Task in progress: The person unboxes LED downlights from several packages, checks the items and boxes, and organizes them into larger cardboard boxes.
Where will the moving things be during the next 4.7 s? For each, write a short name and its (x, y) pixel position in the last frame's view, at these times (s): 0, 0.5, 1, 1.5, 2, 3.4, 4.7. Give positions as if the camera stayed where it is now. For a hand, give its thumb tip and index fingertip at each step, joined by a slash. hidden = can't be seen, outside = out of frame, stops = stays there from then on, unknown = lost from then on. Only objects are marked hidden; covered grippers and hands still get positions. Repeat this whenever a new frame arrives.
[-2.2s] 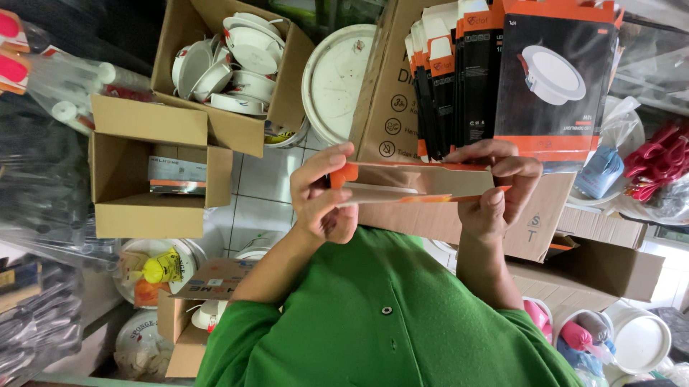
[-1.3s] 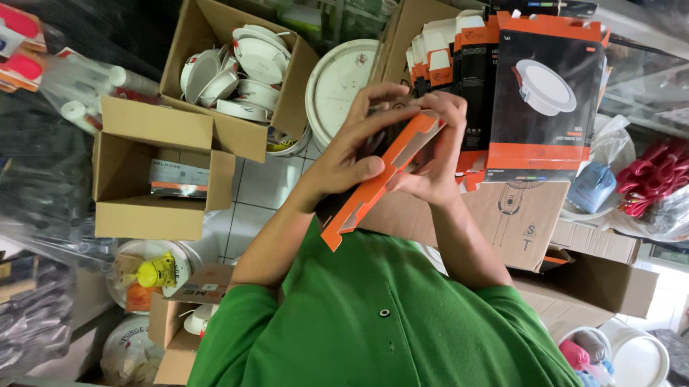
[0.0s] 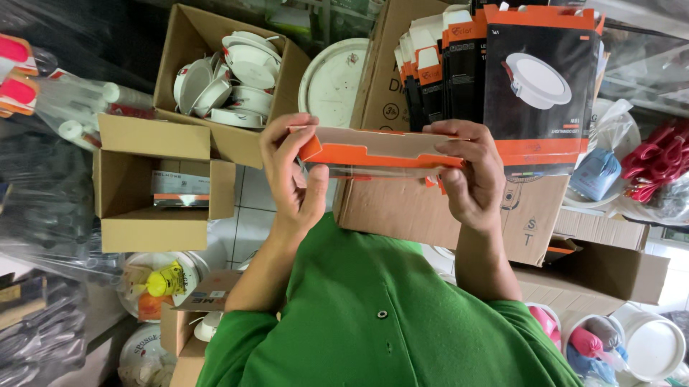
black and orange downlight retail box: (382, 153) (379, 172) (377, 176) (386, 156) (395, 149) (392, 153) (397, 157)
left hand: (325, 163)/(310, 129) (314, 175)/(313, 154) (301, 175)/(323, 164) (336, 158)/(328, 149) (335, 147)/(324, 125) (334, 146)/(330, 117) (347, 156)/(358, 140)
right hand: (450, 169)/(442, 148) (460, 189)/(436, 181) (458, 190)/(436, 179) (468, 153)/(460, 147) (471, 144)/(481, 128) (460, 154)/(451, 139) (466, 157)/(456, 137)

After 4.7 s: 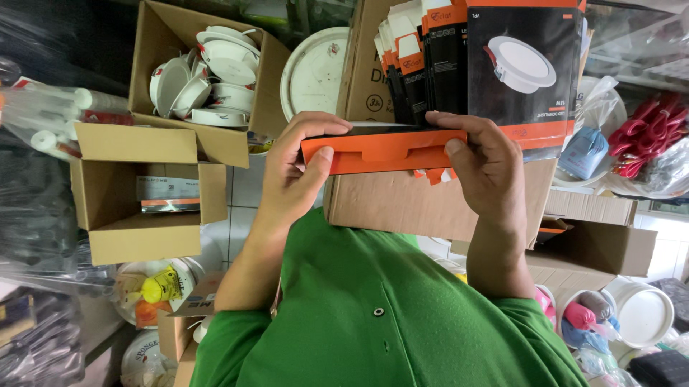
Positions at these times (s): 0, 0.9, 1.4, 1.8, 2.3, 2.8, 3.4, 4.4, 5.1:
black and orange downlight retail box: (383, 148) (377, 146) (368, 149) (368, 147) (370, 145) (380, 139) (391, 144) (383, 135) (361, 114)
left hand: (331, 150)/(341, 132) (322, 146)/(330, 129) (330, 150)/(341, 129) (319, 152)/(342, 126) (323, 137)/(338, 126) (335, 151)/(326, 131) (352, 159)/(345, 138) (366, 177)/(327, 110) (265, 69)/(266, 64)
right hand: (456, 144)/(444, 123) (460, 147)/(460, 118) (387, 155)/(393, 122) (386, 144)/(390, 123) (417, 124)/(406, 111) (460, 138)/(469, 99) (465, 133)/(454, 104) (458, 125)/(452, 102) (487, 176)/(450, 73)

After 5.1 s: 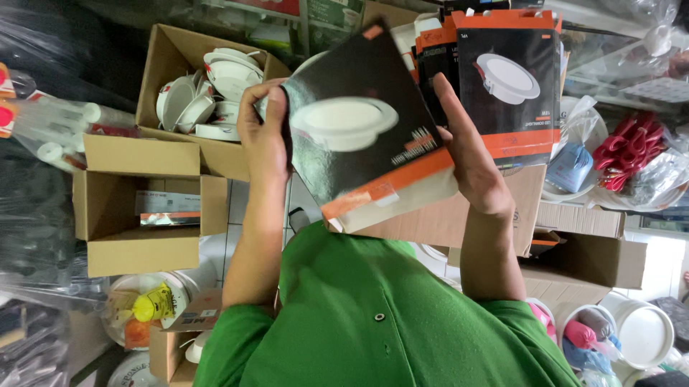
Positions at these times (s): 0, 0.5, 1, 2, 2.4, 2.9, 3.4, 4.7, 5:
black and orange downlight retail box: (366, 131) (390, 127) (436, 196) (544, 178) (556, 136) (548, 126) (536, 140) (438, 201) (431, 199)
white paper leaflet: hidden hidden hidden hidden (556, 54) (559, 60) (650, 72) (476, 187) (449, 208)
left hand: (277, 94)/(278, 89) (293, 151)/(295, 107) (374, 197)/(355, 137) (514, 156)/(494, 120) (528, 129)/(506, 91) (523, 119)/(498, 87) (507, 130)/(485, 97) (373, 230)/(393, 183) (377, 221)/(383, 193)
right hand: (484, 181)/(446, 94) (425, 133)/(443, 82) (494, 217)/(495, 165) (551, 67)/(566, 55) (544, 62)/(561, 50) (561, 82)/(576, 72) (650, 99)/(663, 94) (516, 186)/(529, 177) (491, 208)/(496, 198)

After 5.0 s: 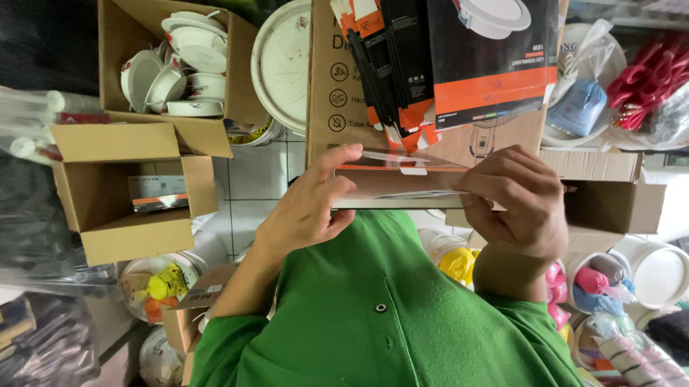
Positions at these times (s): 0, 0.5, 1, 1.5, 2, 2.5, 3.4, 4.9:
black and orange downlight retail box: (404, 183) (408, 180) (400, 177) (417, 172) (417, 178) (417, 185) (411, 189) (412, 184)
left hand: (353, 211)/(348, 185) (372, 200)/(356, 176) (368, 199)/(354, 172) (351, 186)/(345, 143) (332, 189)/(362, 158) (351, 187)/(365, 178) (349, 199)/(360, 177) (354, 166)/(364, 166)
right hand: (463, 190)/(465, 181) (457, 192)/(444, 177) (439, 209)/(436, 178) (472, 189)/(486, 161) (494, 207)/(472, 192) (497, 216)/(466, 196) (492, 203)/(477, 190) (467, 191)/(457, 179)

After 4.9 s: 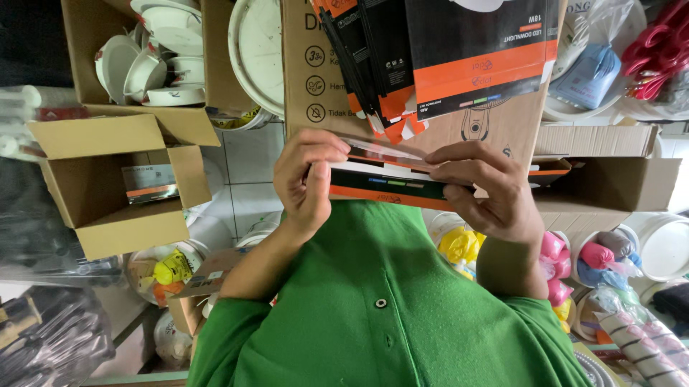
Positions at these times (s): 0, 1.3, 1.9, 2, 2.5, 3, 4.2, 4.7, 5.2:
black and orange downlight retail box: (390, 177) (212, 222) (87, 175) (93, 168) (80, 132) (85, 119) (80, 131) (84, 146) (113, 155)
round white LED downlight with red clips: (145, 75) (145, 75) (145, 75) (145, 75) (145, 75) (145, 58) outside outside outside
left hand: (325, 160)/(338, 159) (122, 226)/(172, 204) (45, 167)/(62, 164) (46, 160)/(65, 157) (37, 135)/(59, 119) (54, 125)/(64, 109) (48, 142)/(43, 114) (55, 146)/(39, 118) (97, 151)/(69, 126)
right hand: (451, 184)/(439, 172) (245, 204)/(211, 184) (100, 157)/(87, 144) (107, 155)/(99, 141) (174, 50)/(192, 37) (169, 48)/(180, 38) (112, 51)/outside (50, 109)/outside (64, 140)/(0, 111)

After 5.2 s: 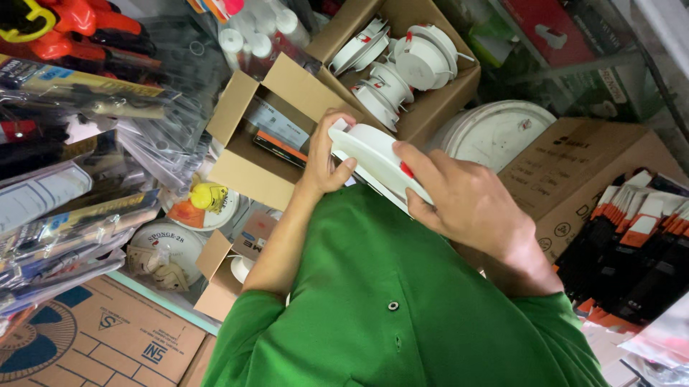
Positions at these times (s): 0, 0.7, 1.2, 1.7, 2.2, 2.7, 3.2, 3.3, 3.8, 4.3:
black and orange downlight retail box: (364, 172) (375, 150) (372, 147) (389, 153) (383, 154) (372, 149) (385, 153) (385, 150) (390, 162) (404, 141)
round white LED downlight with red clips: (382, 161) (405, 161) (417, 168) (433, 145) (452, 151) (433, 166) (411, 178) (411, 174) (406, 174) (397, 151)
left hand: (356, 160)/(349, 120) (357, 158)/(359, 126) (354, 161)/(356, 126) (363, 165)/(357, 128) (358, 170)/(358, 132) (354, 171)/(360, 135) (368, 176)/(371, 140) (371, 177)/(372, 139) (369, 176)/(377, 139) (363, 167)/(350, 132)
right hand: (412, 192)/(403, 145) (468, 160)/(449, 122) (483, 153)/(473, 120) (468, 143)/(482, 103) (502, 135)/(522, 96) (474, 171)/(463, 140) (429, 174)/(422, 149) (430, 169)/(421, 146) (431, 176)/(420, 152) (538, 122)/(534, 78)

